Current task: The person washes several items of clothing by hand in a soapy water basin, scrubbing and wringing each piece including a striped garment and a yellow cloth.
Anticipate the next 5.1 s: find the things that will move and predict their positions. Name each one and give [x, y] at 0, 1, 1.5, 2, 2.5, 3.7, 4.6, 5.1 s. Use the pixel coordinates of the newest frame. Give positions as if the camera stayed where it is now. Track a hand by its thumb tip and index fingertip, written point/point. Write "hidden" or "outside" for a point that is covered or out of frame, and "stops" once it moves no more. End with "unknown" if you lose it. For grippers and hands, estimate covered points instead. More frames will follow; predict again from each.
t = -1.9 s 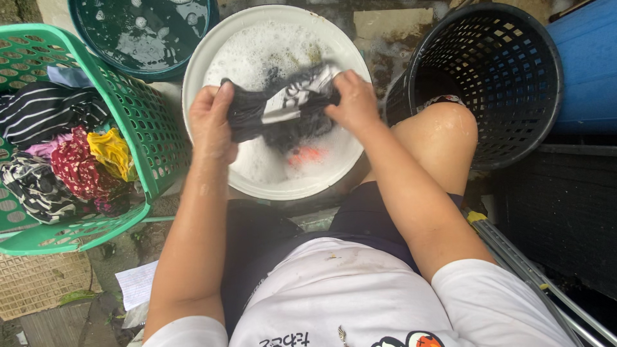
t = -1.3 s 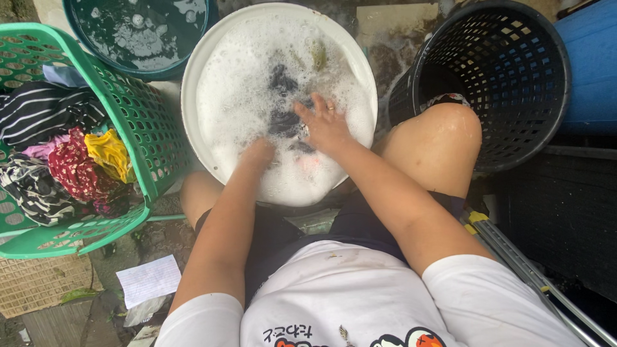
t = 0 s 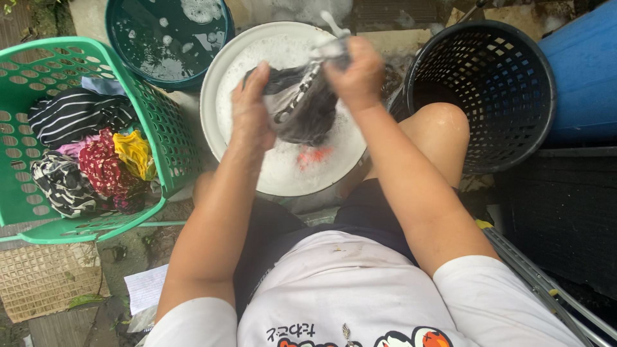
dark grey garment with white print: [301, 101] [283, 105] [298, 105] [302, 118] [306, 112] [305, 122] [287, 122] [290, 113]
left hand: [261, 66]/[269, 66] [283, 88]/[291, 92] [281, 124]/[266, 113] [291, 156]/[275, 136] [280, 130]/[279, 124] [279, 115]/[264, 113] [288, 155]/[263, 129] [284, 87]/[294, 96]
right hand: [323, 52]/[340, 52] [254, 154]/[260, 136] [340, 93]/[348, 79] [319, 144]/[312, 117] [311, 116]/[324, 103] [351, 95]/[358, 88] [314, 138]/[315, 125] [274, 118]/[274, 115]

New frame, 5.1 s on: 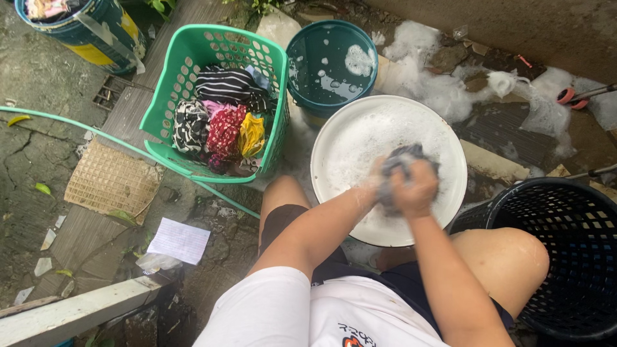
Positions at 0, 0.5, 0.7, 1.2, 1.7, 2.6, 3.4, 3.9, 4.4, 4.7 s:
dark grey garment with white print: [403, 169] [394, 179] [392, 169] [383, 176] [438, 164] [419, 165] [410, 159] [361, 197] [210, 107] [207, 94]
left hand: [405, 147]/[404, 158] [376, 154]/[375, 163] [362, 147]/[345, 138] [350, 189]/[357, 173] [402, 159]/[403, 144] [394, 129]/[421, 132] [398, 120]/[420, 137] [370, 172]/[363, 181] [230, 116]/[262, 110] [342, 139]/[348, 141]
right hand: [398, 166]/[398, 164] [433, 171]/[441, 175] [450, 181]/[460, 175] [399, 196]/[393, 182] [487, 174]/[511, 164] [475, 152]/[445, 142] [431, 173]/[441, 175] [368, 211]/[374, 198] [420, 173]/[430, 158] [414, 181]/[443, 159]

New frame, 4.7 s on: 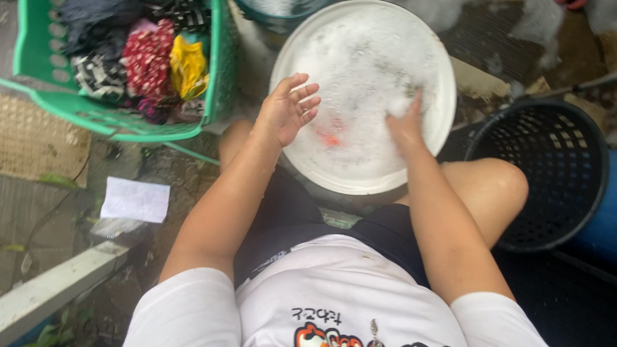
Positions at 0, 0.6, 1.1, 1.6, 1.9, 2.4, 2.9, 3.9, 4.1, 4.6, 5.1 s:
olive green garment: [412, 91] [379, 87] [391, 91] [352, 105] [365, 111] [370, 114] [371, 69] [384, 106] [373, 111] [361, 111] [373, 112]
left hand: [296, 77]/[306, 77] [374, 70]/[389, 80] [358, 110]/[345, 90] [345, 91]/[339, 92] [375, 77]/[382, 98] [352, 78]/[345, 94] [361, 116]/[353, 106] [369, 99]/[368, 104] [369, 84]/[375, 81] [360, 70]/[371, 87] [360, 71]/[370, 87]
right hand: [387, 118]/[421, 89] [384, 130]/[393, 122] [471, 81]/[452, 81] [362, 115]/[370, 100] [334, 133]/[337, 142] [412, 84]/[410, 90] [409, 85]/[408, 80] [460, 74]/[458, 81] [371, 109]/[401, 67] [347, 118]/[363, 88] [347, 125]/[350, 114]

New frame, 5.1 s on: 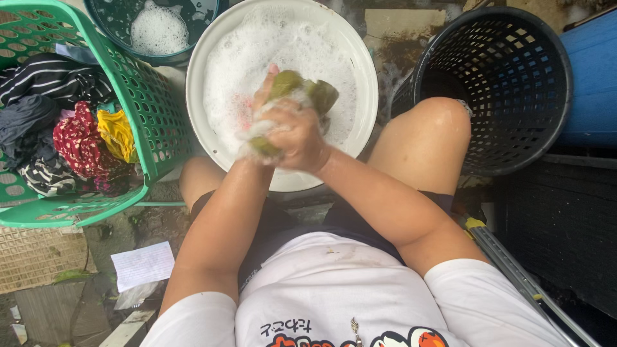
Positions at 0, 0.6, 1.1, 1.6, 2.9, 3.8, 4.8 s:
olive green garment: [294, 101] [294, 118] [345, 69] [296, 59] [260, 93] [274, 88] [301, 69]
left hand: [263, 68]/[281, 78] [290, 102]/[284, 91] [228, 85]/[223, 70] [120, 13]/[117, 24] [236, 65]/[258, 63] [206, 88]/[228, 85] [184, 60]/[164, 69]
right hand: [266, 126]/[266, 115] [315, 91]/[304, 77] outside outside [293, 124]/[295, 124] [353, 63]/[356, 51] [397, 12]/[401, 22]

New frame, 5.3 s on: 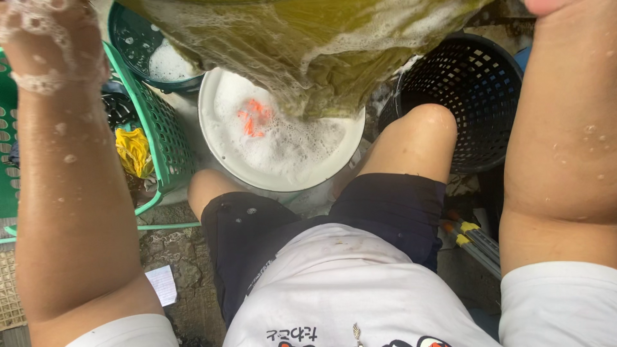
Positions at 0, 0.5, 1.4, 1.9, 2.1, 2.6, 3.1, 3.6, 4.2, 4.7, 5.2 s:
olive green garment: [308, 43] [301, 76] [291, 111] [291, 106] [275, 111] [292, 117] [270, 91] [306, 98] [301, 114] [271, 98] [284, 106]
left hand: [132, 9]/[126, 3] [174, 77]/[186, 58] [292, 131]/[287, 113] [258, 84]/[275, 87] [300, 89]/[309, 89] [312, 124]/[322, 132] [247, 72]/[274, 71] [296, 98]/[305, 101] [305, 128]/[307, 114] [265, 88]/[280, 91] [301, 106]/[308, 106]

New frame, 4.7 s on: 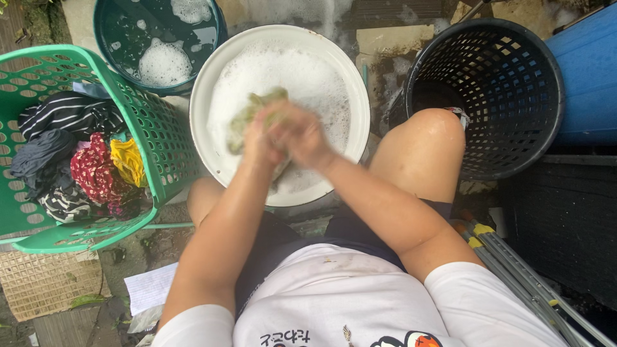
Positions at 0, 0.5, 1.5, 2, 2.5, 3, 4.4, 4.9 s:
olive green garment: [260, 118] [275, 127] [281, 128] [286, 106] [283, 133] [292, 126] [284, 126] [277, 95]
left hand: [254, 104]/[271, 103] [294, 125]/[302, 123] [259, 120]/[278, 118] [248, 107]/[275, 99] [263, 113]/[290, 113] [268, 117]/[291, 115] [276, 136]/[284, 120] [224, 110]/[254, 82]
right hand: [282, 125]/[273, 123] [283, 146]/[296, 152] [263, 155]/[268, 156] [318, 111]/[322, 74] [265, 164]/[272, 162] [304, 104]/[315, 70] [292, 101]/[296, 102] [301, 125]/[299, 95]

